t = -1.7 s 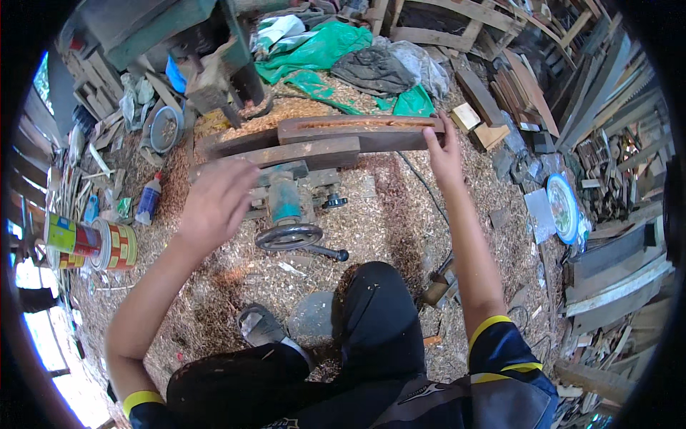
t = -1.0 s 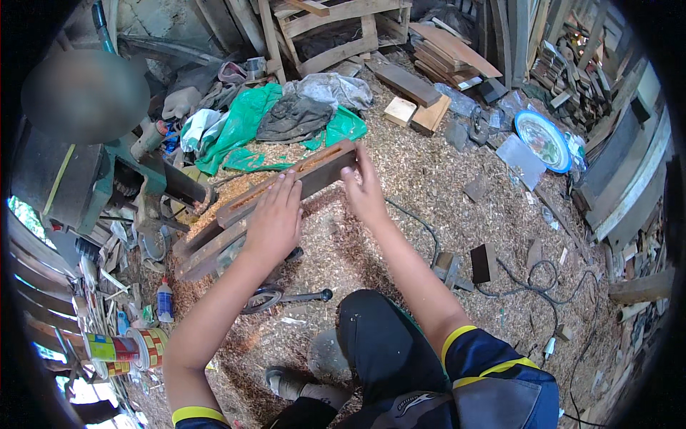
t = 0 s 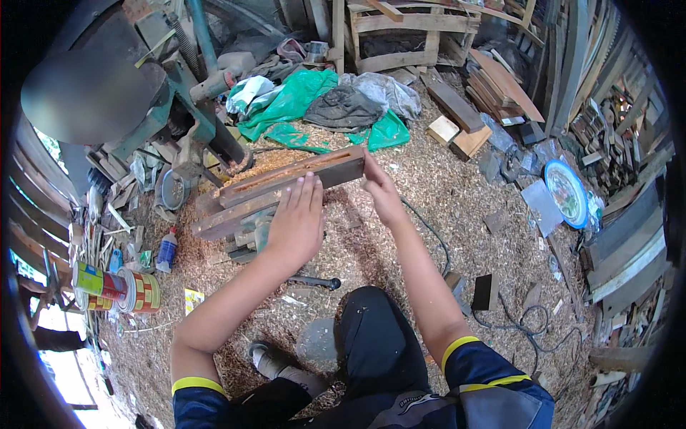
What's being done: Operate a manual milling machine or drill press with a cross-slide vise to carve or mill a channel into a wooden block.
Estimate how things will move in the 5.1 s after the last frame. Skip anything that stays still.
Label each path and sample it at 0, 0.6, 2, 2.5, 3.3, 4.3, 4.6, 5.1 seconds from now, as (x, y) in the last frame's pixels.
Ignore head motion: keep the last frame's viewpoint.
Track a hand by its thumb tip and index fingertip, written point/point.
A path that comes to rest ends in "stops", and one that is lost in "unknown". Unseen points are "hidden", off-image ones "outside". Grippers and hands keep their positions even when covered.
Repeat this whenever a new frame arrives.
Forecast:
slotted wooden block: (293, 176) (273, 182) (258, 184) (256, 180) (245, 191) (257, 188) stops
left hand: (322, 215)/(316, 181) (293, 223)/(277, 194) (270, 233)/(263, 210) (266, 245)/(254, 223) (210, 254)/(196, 232) (220, 214)/(217, 206) stops
right hand: (362, 184)/(367, 149) (345, 178)/(350, 153) (319, 183)/(330, 160) (324, 175)/(328, 160) (309, 182)/(317, 160) (305, 180)/(307, 171) stops

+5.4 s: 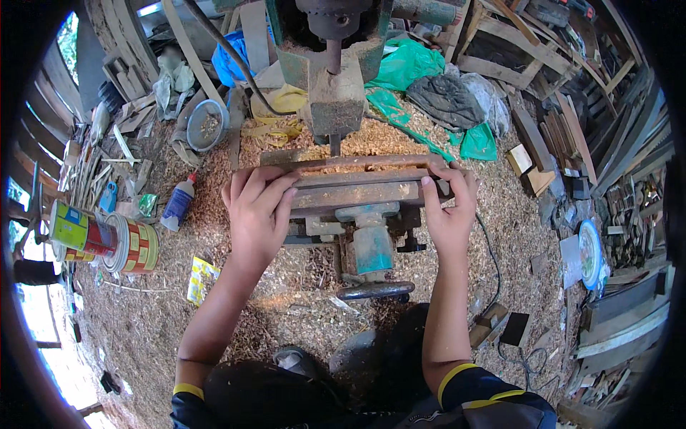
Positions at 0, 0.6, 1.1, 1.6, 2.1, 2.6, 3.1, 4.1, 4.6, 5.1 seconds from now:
left hand: (290, 194)/(292, 179) (294, 225)/(290, 196) (355, 294)/(350, 281) (343, 291)/(339, 283) (316, 292)/(324, 269) (322, 296)/(330, 277) (335, 302)/(338, 280) (338, 298)/(343, 282) (345, 298)/(349, 281) (337, 298)/(337, 284)
right hand: (427, 182)/(431, 171) (447, 185)/(447, 173) (403, 274)/(397, 271) (405, 290)/(402, 266) (374, 348)/(372, 295) (390, 344)/(403, 291) (405, 323)/(413, 277) (405, 326)/(407, 271) (402, 316)/(401, 273) (399, 320)/(409, 267)

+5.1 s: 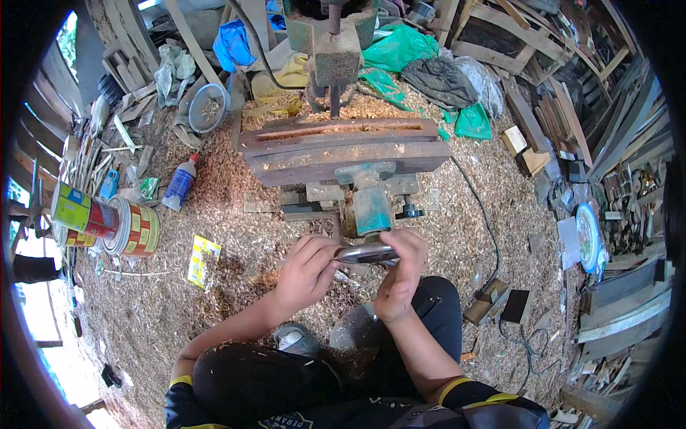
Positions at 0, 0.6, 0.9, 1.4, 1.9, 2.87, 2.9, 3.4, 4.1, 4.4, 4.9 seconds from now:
metal vise handwheel: (371, 254) (380, 251) (375, 251) (384, 248) stops
left hand: (341, 261)/(342, 247) (359, 261)/(352, 241) (355, 262)/(352, 248) (371, 259)/(361, 246) (387, 258)/(374, 242) (379, 256)/(366, 242) (383, 256)/(368, 243) (387, 252)/(373, 245) (377, 252)/(369, 244) (382, 254)/(370, 243) (385, 259)/(369, 247)
right hand: (404, 278)/(411, 227) (417, 254)/(405, 241) (406, 247)/(400, 238) (415, 252)/(403, 238) (421, 250)/(401, 239) (411, 249)/(397, 236) (411, 249)/(397, 236) (413, 249)/(398, 237) (415, 249)/(401, 237) (425, 248)/(400, 243) (429, 251)/(402, 252)

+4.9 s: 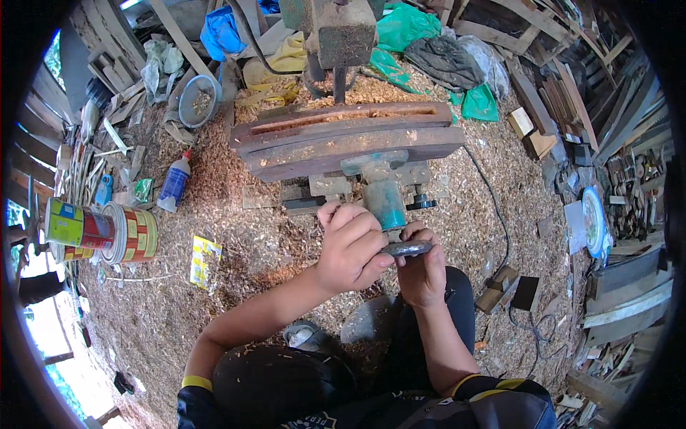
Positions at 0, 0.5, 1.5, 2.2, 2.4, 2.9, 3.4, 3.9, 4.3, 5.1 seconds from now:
left hand: (397, 260)/(377, 245) (376, 262)/(363, 238) (382, 275)/(375, 232) (384, 276)/(374, 233) (384, 277)/(374, 233) (388, 283)/(376, 233) (384, 283)/(372, 233) (377, 285)/(364, 233) (377, 284)/(366, 233) (381, 286)/(372, 233)
right hand: (441, 247)/(412, 248) (449, 207)/(436, 209) (424, 197)/(432, 205) (413, 192)/(426, 198) (408, 193)/(429, 194) (429, 194)/(425, 196) (436, 199)/(427, 204) (429, 196)/(416, 204) (431, 196)/(417, 204) (414, 201)/(429, 197)

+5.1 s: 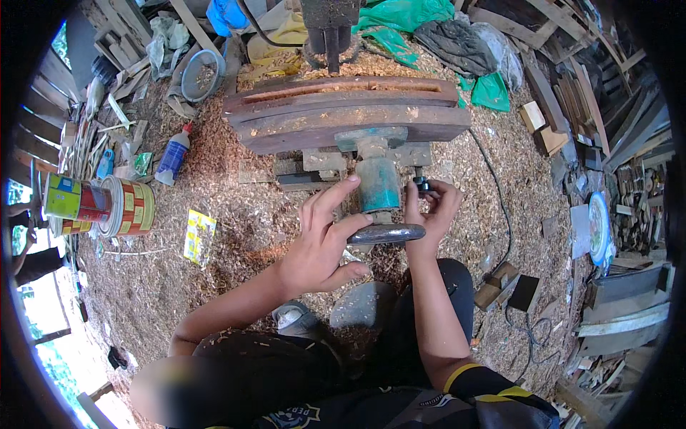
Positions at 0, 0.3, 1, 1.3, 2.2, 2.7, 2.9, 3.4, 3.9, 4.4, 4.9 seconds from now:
right hand: (414, 184)/(431, 182) (418, 184)/(431, 185) (428, 183)/(427, 186) (409, 187)/(429, 180) (433, 184)/(422, 184) (432, 180)/(413, 190) (431, 184)/(431, 189) (420, 182)/(426, 189) (429, 180)/(420, 187) (418, 181)/(427, 180) (413, 183)/(429, 185)

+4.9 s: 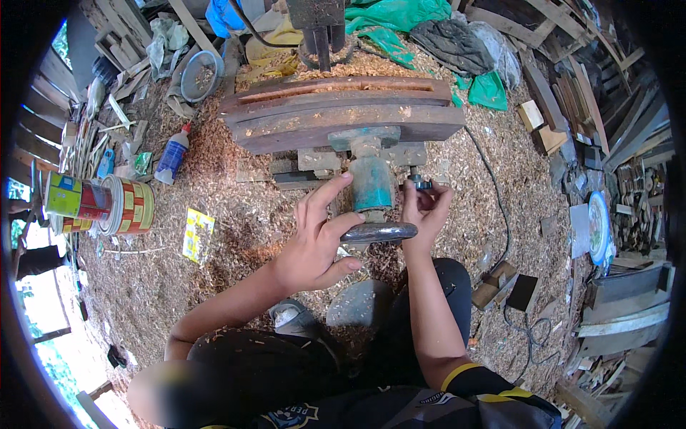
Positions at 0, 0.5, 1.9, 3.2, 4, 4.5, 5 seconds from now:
metal crank lever with black handle: hidden hidden hidden (390, 234) (378, 237) stops
left hand: (364, 264)/(358, 212) (365, 264)/(359, 212) (365, 266)/(359, 211) (364, 268)/(358, 208) (352, 238)/(350, 220) stops
right hand: (410, 181)/(426, 184) (426, 179)/(424, 186) (403, 184)/(429, 180) (417, 203)/(417, 196) (387, 225)/(393, 218) (374, 231)/(376, 223) (374, 232)/(378, 224)

